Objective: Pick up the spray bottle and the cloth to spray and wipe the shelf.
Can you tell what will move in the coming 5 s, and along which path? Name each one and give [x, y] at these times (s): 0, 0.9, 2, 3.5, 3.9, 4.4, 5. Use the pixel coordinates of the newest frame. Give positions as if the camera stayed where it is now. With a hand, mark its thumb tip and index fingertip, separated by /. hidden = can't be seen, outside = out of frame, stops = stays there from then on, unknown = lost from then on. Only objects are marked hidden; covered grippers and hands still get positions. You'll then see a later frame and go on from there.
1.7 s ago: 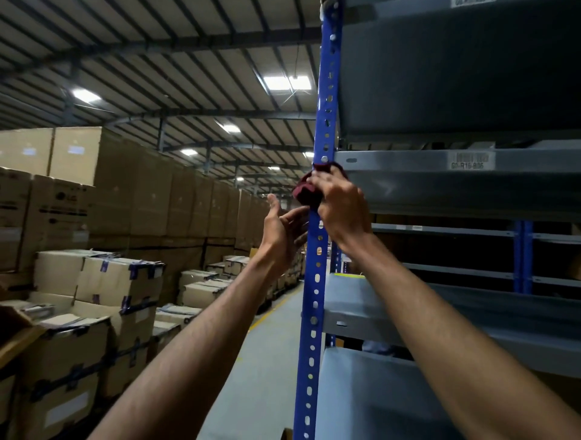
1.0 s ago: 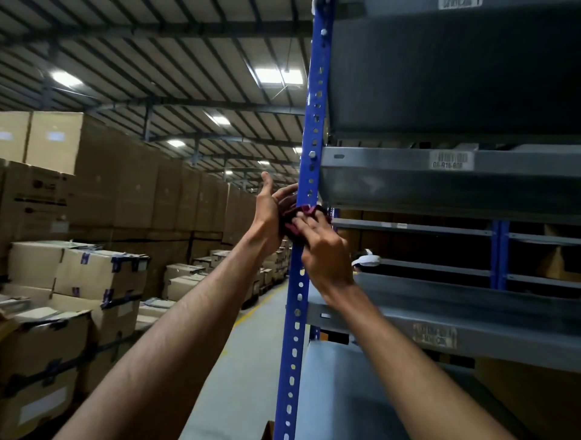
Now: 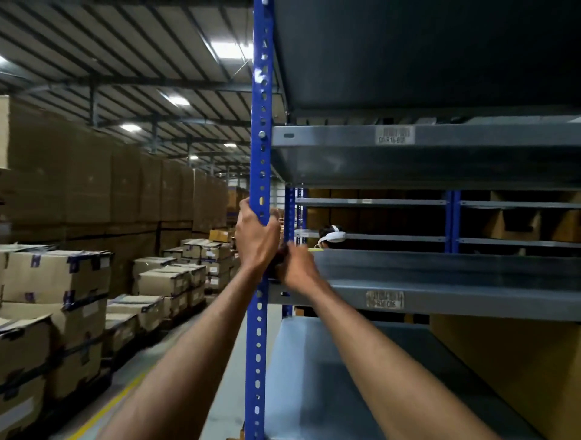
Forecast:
maroon cloth: [278, 260] [280, 268] [281, 269] [311, 276] [331, 275] [333, 274] [349, 272]
left hand: [274, 212]/[260, 206] [268, 221]/[255, 208] [267, 221]/[256, 210] [276, 249]/[281, 215] [306, 263]/[299, 256] [310, 268]/[303, 267] [354, 264]/[329, 275]
right hand: [277, 256]/[278, 256] [272, 271]/[274, 275] [281, 269]/[276, 267] [331, 276]/[315, 270] [344, 273]/[329, 270] [344, 271]/[335, 266] [345, 275]/[335, 273]

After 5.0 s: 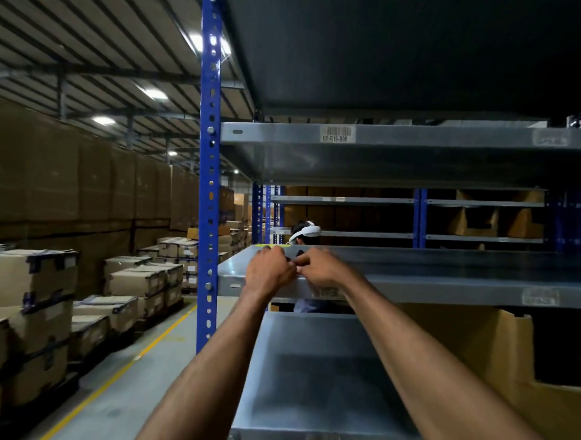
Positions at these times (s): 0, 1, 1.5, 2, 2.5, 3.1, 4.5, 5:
maroon cloth: [299, 265] [332, 270] [364, 274] [352, 268] [363, 268] [363, 267] [396, 273] [413, 277]
left hand: [303, 257]/[280, 268] [306, 263]/[300, 268] [307, 262]/[299, 266] [307, 262]/[301, 267] [306, 262]/[301, 268] [312, 264]/[307, 269] [387, 265]/[377, 280] [388, 265]/[374, 283]
right hand: [294, 268]/[286, 266] [345, 270]/[334, 266] [365, 296]/[359, 267] [354, 270]/[354, 265] [369, 269]/[367, 263] [367, 267]/[364, 264] [389, 265]/[390, 265] [409, 255]/[411, 258]

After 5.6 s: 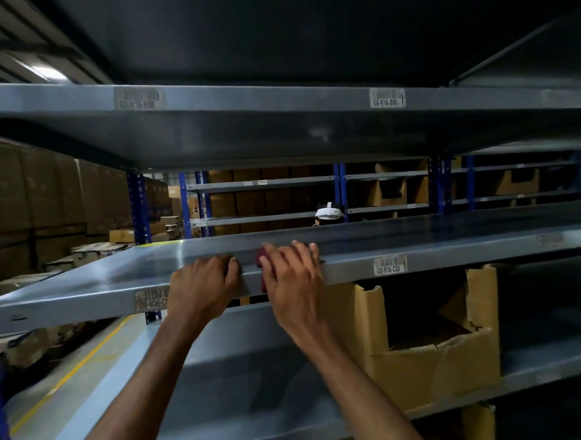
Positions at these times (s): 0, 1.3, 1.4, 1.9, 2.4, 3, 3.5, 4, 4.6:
maroon cloth: [266, 261] [286, 261] [304, 264] [332, 256] [320, 257] [321, 258] [361, 250] [392, 248] [414, 243]
left hand: [235, 255]/[230, 272] [239, 259]/[233, 265] [239, 259]/[233, 265] [316, 246]/[305, 263] [318, 250]/[306, 265] [318, 253]/[307, 268] [335, 246]/[325, 259] [364, 242]/[352, 257] [423, 250]/[403, 242]
right hand: [265, 261]/[267, 250] [286, 251]/[284, 258] [308, 256]/[302, 255] [339, 253]/[328, 253] [328, 243]/[327, 254] [316, 238]/[322, 253] [365, 241]/[357, 243] [396, 235]/[383, 242] [422, 238]/[410, 238]

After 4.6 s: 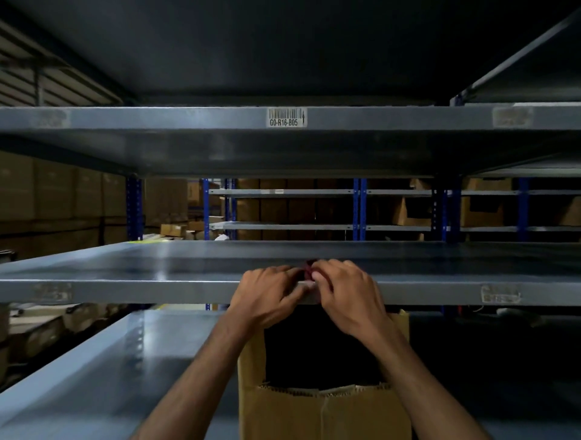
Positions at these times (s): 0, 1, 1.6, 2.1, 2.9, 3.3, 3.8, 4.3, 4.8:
maroon cloth: [310, 272] [325, 266] [329, 268] [366, 273] [410, 279] [433, 280] [466, 282] [472, 279] [465, 277]
left hand: [312, 281]/[309, 270] [302, 301]/[295, 287] [325, 298]/[311, 283] [349, 309]/[344, 274] [373, 301]/[376, 264] [386, 289]/[381, 264] [395, 289]/[388, 262] [422, 297]/[419, 265] [443, 297]/[433, 265]
right hand: [315, 268]/[311, 266] [331, 246]/[333, 254] [329, 290]/[324, 264] [366, 292]/[360, 266] [416, 297]/[405, 258] [438, 296]/[431, 262] [464, 291]/[465, 265] [475, 304]/[474, 269] [459, 294]/[455, 271]

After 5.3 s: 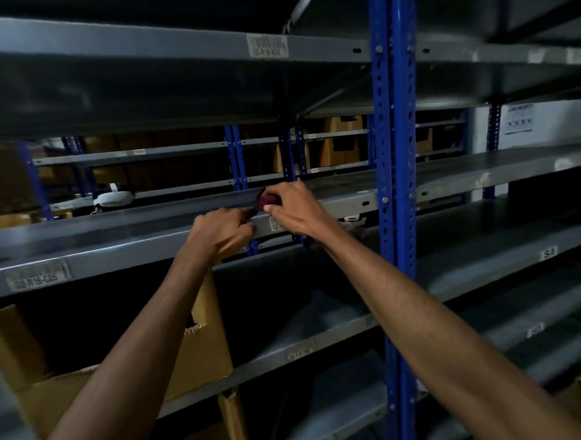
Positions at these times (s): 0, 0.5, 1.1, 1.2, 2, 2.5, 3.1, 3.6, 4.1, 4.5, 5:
maroon cloth: [269, 201] [300, 195] [342, 189] [331, 191] [359, 192] [366, 176] [372, 149] [386, 194] [439, 286] [471, 353] [490, 376]
left hand: [251, 222]/[255, 208] [275, 201]/[265, 218] [285, 199]/[273, 213] [303, 197]/[290, 211] [342, 188]/[333, 212] [342, 189]/[334, 210] [367, 189]/[359, 200] [371, 195]/[362, 200] [437, 286]/[430, 266] [459, 323]/[457, 338] [480, 362]/[470, 359]
right hand: [268, 208]/[263, 205] [305, 197]/[298, 188] [344, 192]/[339, 186] [330, 196]/[325, 186] [379, 210]/[366, 188] [389, 193]/[374, 175] [394, 166]/[384, 143] [394, 207]/[397, 193] [433, 267]/[421, 268] [475, 345]/[466, 339] [488, 367]/[480, 360]

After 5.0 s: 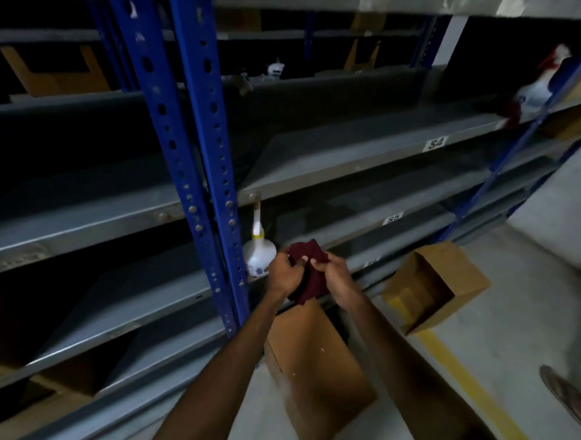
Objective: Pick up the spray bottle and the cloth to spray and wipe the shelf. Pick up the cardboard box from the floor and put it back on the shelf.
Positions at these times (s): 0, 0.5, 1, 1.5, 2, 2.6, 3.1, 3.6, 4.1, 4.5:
maroon cloth: [309, 270] [302, 234] [297, 241] [291, 255] hidden hidden hidden hidden hidden hidden
left hand: [304, 258]/[298, 253] [295, 245]/[285, 234] [300, 254]/[291, 239] [282, 328]/[282, 295] outside unknown
right hand: [311, 262]/[308, 254] [308, 245]/[307, 237] [301, 241]/[296, 235] [299, 307]/[293, 284] outside unknown

